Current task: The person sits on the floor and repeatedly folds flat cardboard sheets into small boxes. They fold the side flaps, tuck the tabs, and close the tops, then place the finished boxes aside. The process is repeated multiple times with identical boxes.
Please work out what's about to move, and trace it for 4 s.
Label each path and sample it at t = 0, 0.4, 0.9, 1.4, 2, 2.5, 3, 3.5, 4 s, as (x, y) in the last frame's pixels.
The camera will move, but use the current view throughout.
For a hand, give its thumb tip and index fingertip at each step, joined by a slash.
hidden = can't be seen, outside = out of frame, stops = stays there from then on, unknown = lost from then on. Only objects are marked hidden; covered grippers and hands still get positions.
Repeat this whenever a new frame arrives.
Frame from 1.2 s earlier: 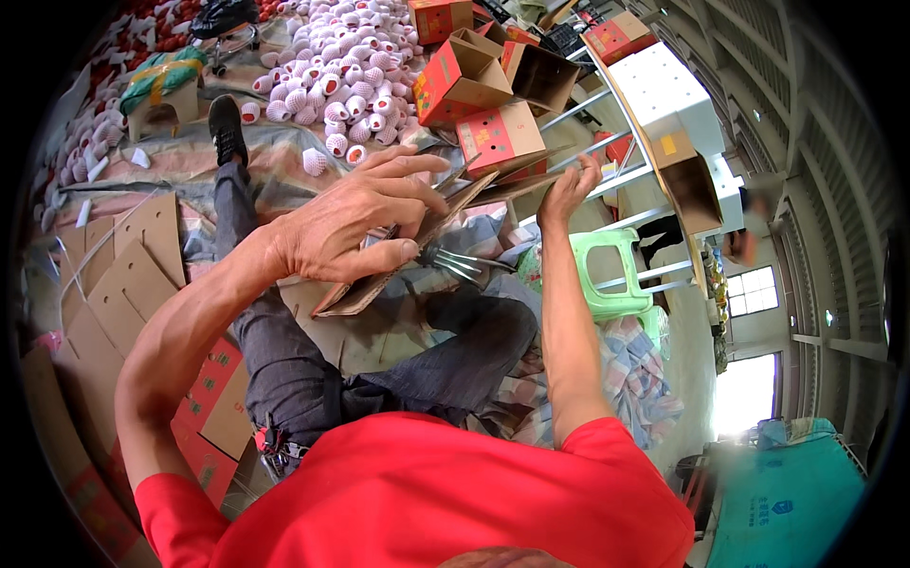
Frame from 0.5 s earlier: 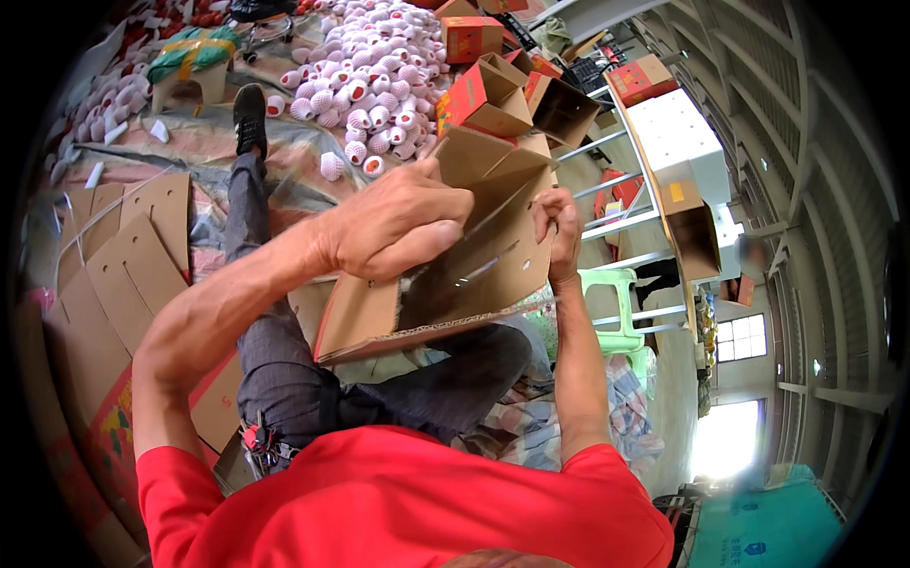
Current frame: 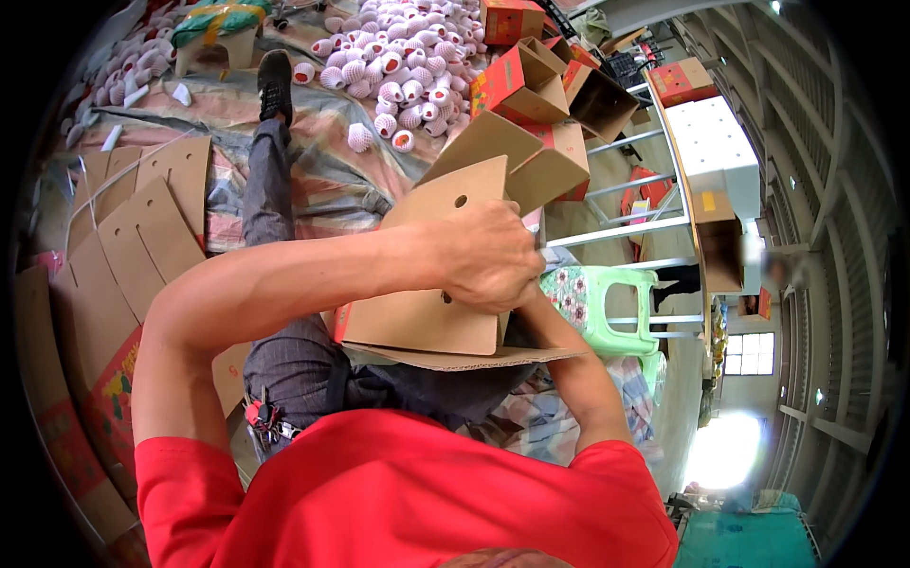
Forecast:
red and brown cardboard box: (448, 256) (438, 287) (430, 292) (423, 295) (422, 306) (430, 311) (424, 308) (438, 318) (431, 320)
left hand: (524, 282)/(497, 267) (474, 309)/(480, 295) (426, 309)/(418, 307) (410, 304)/(410, 240) (388, 323)/(409, 283) (415, 332)/(445, 305) (387, 318)/(415, 286) (419, 303)/(463, 275) (390, 345)/(416, 316)
right hand: (456, 258)/(447, 240) (472, 279)/(465, 250) (451, 266)/(447, 266) (434, 263)/(429, 262) (546, 356)/(553, 337) (504, 420)/(555, 405) (515, 375)/(542, 348) (508, 303)/(504, 277) (499, 357)/(483, 344)

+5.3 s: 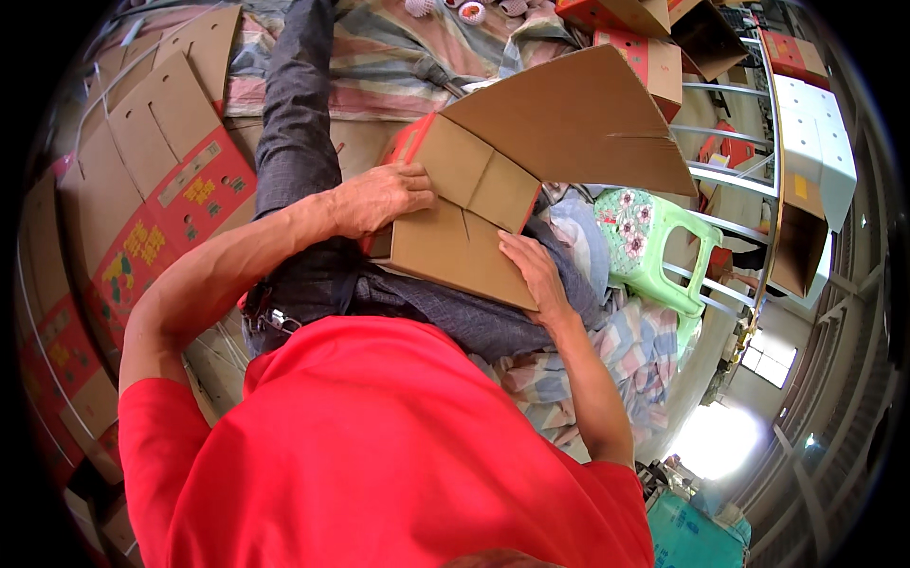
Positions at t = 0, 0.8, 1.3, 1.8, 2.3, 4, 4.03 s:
red and brown cardboard box: (462, 210) (468, 202) (453, 201) (448, 170) (456, 141) stops
left hand: (404, 218)/(428, 202) (441, 225)/(435, 210) (432, 187)/(412, 127) (413, 161)/(385, 111) outside/(510, 14) (466, 80)/(478, 53) (465, 80)/(477, 54)
right hand: (508, 277)/(504, 247) (534, 240)/(530, 230) (489, 213)/(540, 202) (489, 185)/(507, 164) (490, 167)/(505, 151) (486, 166)/(490, 159) (487, 167)/(490, 160)

